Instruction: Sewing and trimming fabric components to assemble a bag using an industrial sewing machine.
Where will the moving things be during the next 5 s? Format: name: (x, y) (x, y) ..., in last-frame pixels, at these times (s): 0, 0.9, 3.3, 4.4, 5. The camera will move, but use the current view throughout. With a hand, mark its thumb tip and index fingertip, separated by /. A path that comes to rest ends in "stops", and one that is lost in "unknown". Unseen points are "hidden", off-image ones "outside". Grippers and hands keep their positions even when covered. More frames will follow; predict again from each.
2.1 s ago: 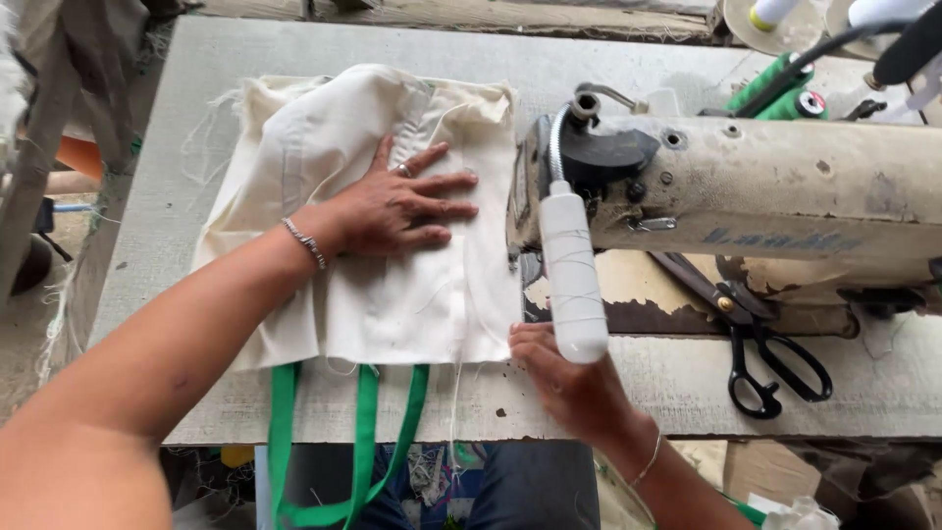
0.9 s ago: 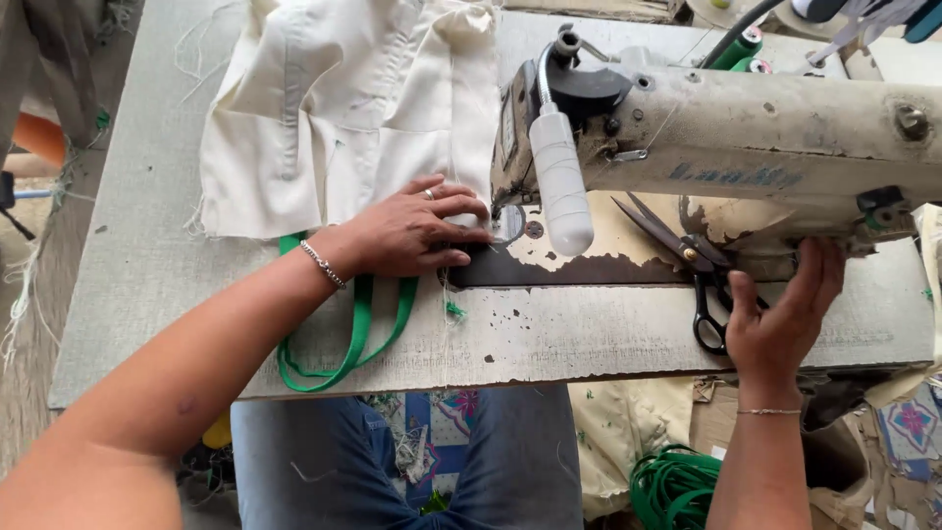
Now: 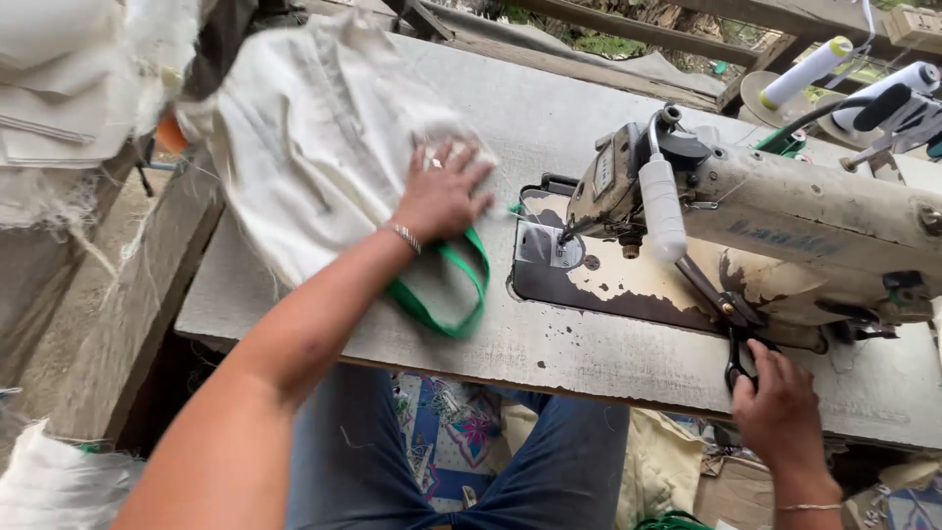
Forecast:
white fabric bag with green handles: (331, 155) (280, 256) (414, 278) (365, 175) (296, 249)
pale yellow fabric lining: hidden hidden (597, 473) outside (510, 420)
black-handled scissors: (732, 317) (509, 384) (676, 313) stops
left hand: (496, 202)/(495, 171) (425, 372)/(431, 361) (378, 367)/(410, 330) (396, 251)/(397, 214) (351, 360)/(348, 329)
right hand: (748, 383)/(754, 342) (505, 417)/(517, 384) (560, 505)/(571, 515) outside (632, 447)/(713, 293)

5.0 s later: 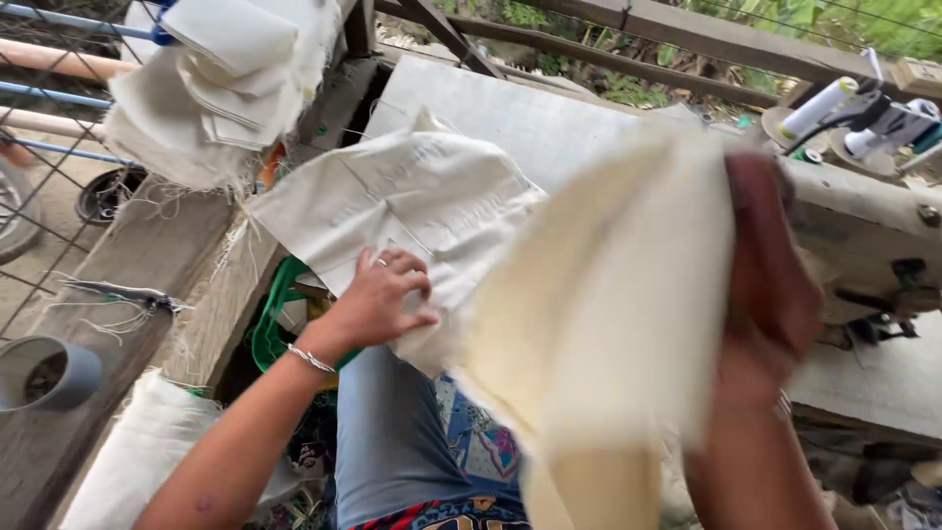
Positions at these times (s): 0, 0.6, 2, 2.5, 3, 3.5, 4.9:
white fabric bag with green handles: (397, 221) (416, 267) (413, 315) (417, 334) (417, 334) (417, 334) (410, 342)
pale yellow fabric lining: (596, 309) (471, 109) (503, 147) (499, 155) (496, 163) (495, 161) (491, 175)
left hand: (430, 318)/(427, 294) (429, 344)/(433, 341) (457, 320)/(423, 289) (431, 204)/(424, 153) (433, 119)/(439, 122) (390, 160)/(392, 159) (382, 238)/(394, 199)
right hand: (698, 277)/(748, 175) (507, 132)/(561, 85) (545, 213)/(538, 211) (530, 208)/(533, 206) (570, 212)/(579, 205) (573, 243)/(578, 224) (555, 310)/(554, 299)

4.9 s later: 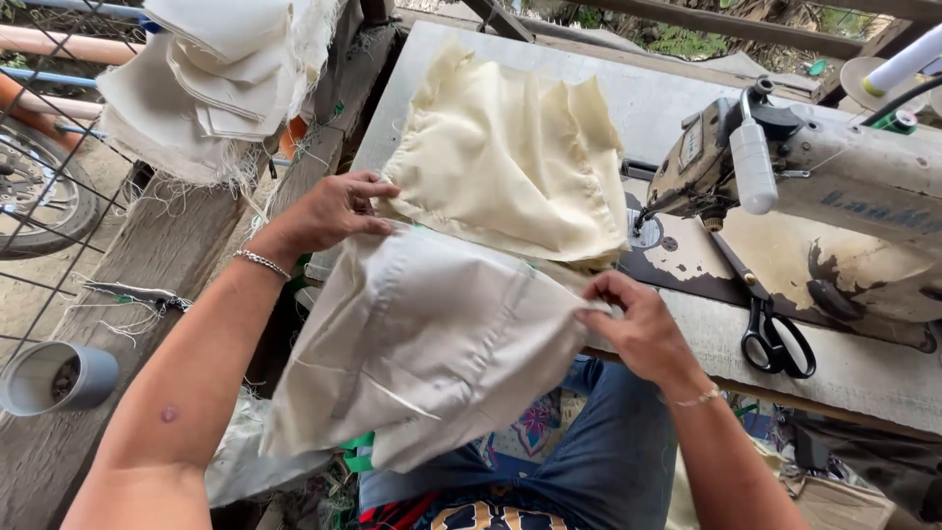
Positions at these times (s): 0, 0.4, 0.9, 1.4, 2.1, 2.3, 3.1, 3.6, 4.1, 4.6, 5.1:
white fabric bag with green handles: (419, 346) (435, 347) (448, 338) (466, 352) (460, 358) (468, 362) (474, 365) stops
pale yellow fabric lining: (508, 162) (519, 157) (501, 164) (490, 203) (495, 225) (496, 223) (491, 214) (492, 215) (513, 219) (505, 176) (507, 203)
left hand: (390, 235)/(403, 192) (399, 245)/(416, 182) (397, 226)/(419, 181) (378, 229)/(369, 248) (400, 262)/(381, 229) (416, 279)/(388, 223) (397, 249)/(381, 219) (373, 212)/(392, 211) (386, 185)/(401, 174) (405, 142)/(411, 112) (397, 200)/(401, 194)
right hand: (575, 314)/(575, 301) (578, 314)/(582, 320) (573, 276)/(578, 280) (615, 302)/(617, 306) (604, 337)/(609, 343) (612, 327)/(615, 328) (622, 297)/(610, 281) (628, 308)/(628, 292) (650, 271)/(645, 267) (621, 223)/(622, 224) (627, 279)/(625, 265)

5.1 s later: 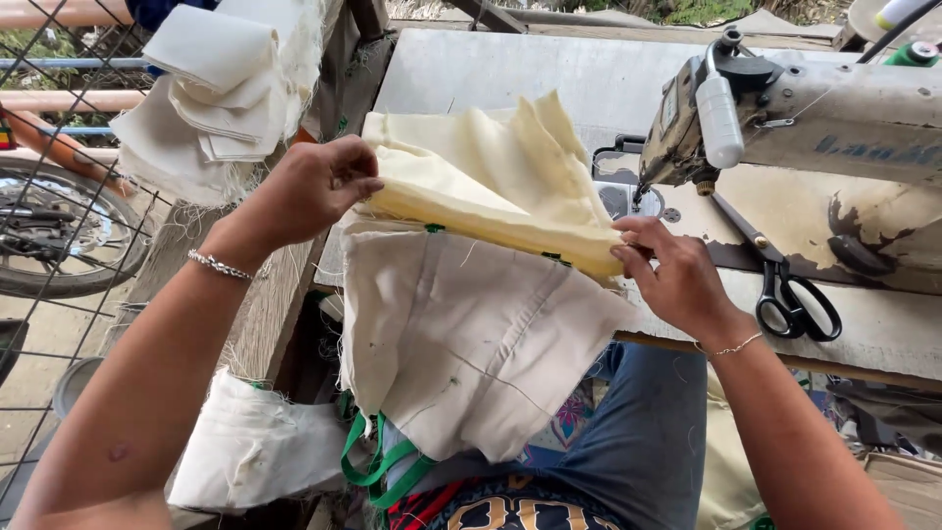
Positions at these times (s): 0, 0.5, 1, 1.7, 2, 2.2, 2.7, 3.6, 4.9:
white fabric bag with green handles: (471, 336) (473, 338) (468, 335) (458, 344) (461, 342) (369, 286) (468, 260) (507, 288) (509, 245)
pale yellow fabric lining: (486, 184) (481, 180) (474, 195) (473, 198) (475, 190) (454, 179) (421, 129) (466, 169) (474, 138)
left hand: (379, 193)/(382, 187) (379, 241)/(381, 237) (355, 231)/(359, 226) (363, 229)/(354, 230) (362, 220)/(363, 185) (251, 84)/(252, 87) (577, 145)/(586, 141) (626, 189)/(631, 179) (608, 155)/(619, 146)
right hand: (618, 248)/(615, 234) (612, 290)/(608, 285) (610, 299)/(621, 301) (622, 300)/(624, 277) (617, 304)/(614, 300) (527, 330)/(510, 308) (570, 342)/(567, 332) (637, 400)/(615, 390) (626, 350)/(610, 342)

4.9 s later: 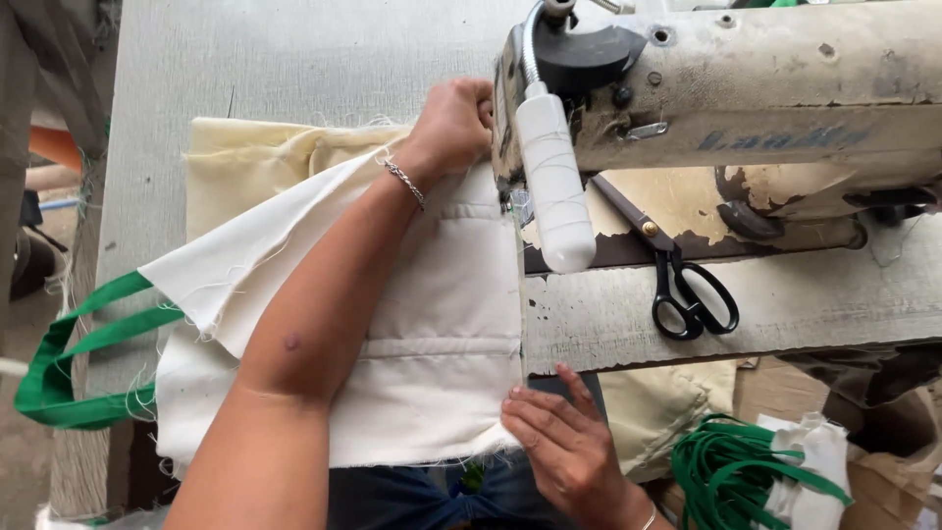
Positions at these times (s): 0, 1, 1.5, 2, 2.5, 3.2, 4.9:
white fabric bag with green handles: (353, 309) (345, 160) (324, 151) (320, 168) (327, 184) (252, 265) hidden
pale yellow fabric lining: (258, 169) (266, 10) (226, 15) (191, 41) (183, 65) (107, 154) hidden
black-handled scissors: (659, 243) (659, 243) (659, 243) (659, 243) (659, 243) (659, 243) (694, 277)
left hand: (469, 134)/(477, 126) outside (476, 212)/(485, 170) (462, 234)/(473, 185) (471, 245)/(478, 191) (408, 333)/(415, 276) unknown
right hand: (520, 427)/(500, 419) (511, 265)/(498, 246) (578, 294)/(579, 274) outside outside outside (688, 332)/(691, 285)

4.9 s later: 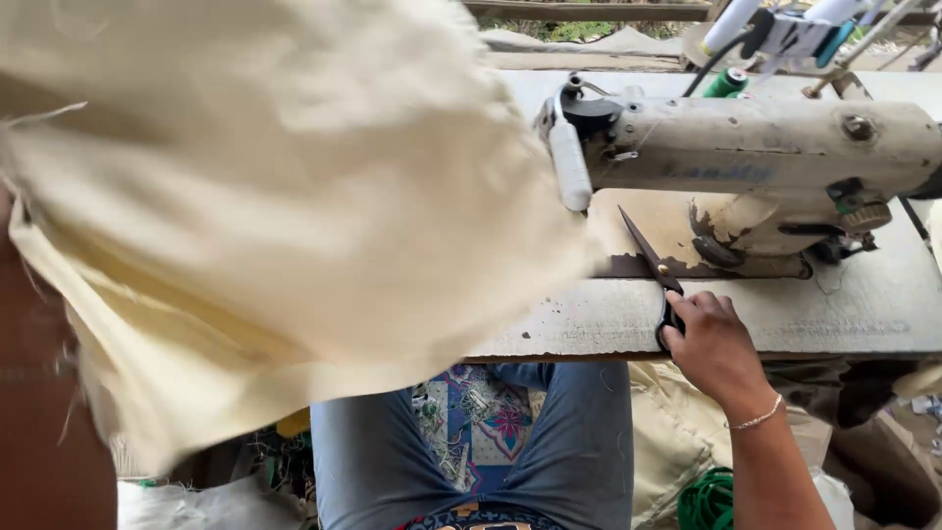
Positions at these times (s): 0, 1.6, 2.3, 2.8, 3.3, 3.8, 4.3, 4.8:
small metal bobbin case: hidden hidden hidden hidden hidden (493, 385) (516, 389) (593, 392)
right hand: (667, 328)/(669, 294) (542, 316)/(544, 316) (555, 313)/(561, 317) (557, 319)/(563, 317) (554, 312)/(558, 287) (513, 382)/(507, 357) (531, 391)/(518, 365) (605, 399)/(590, 385)

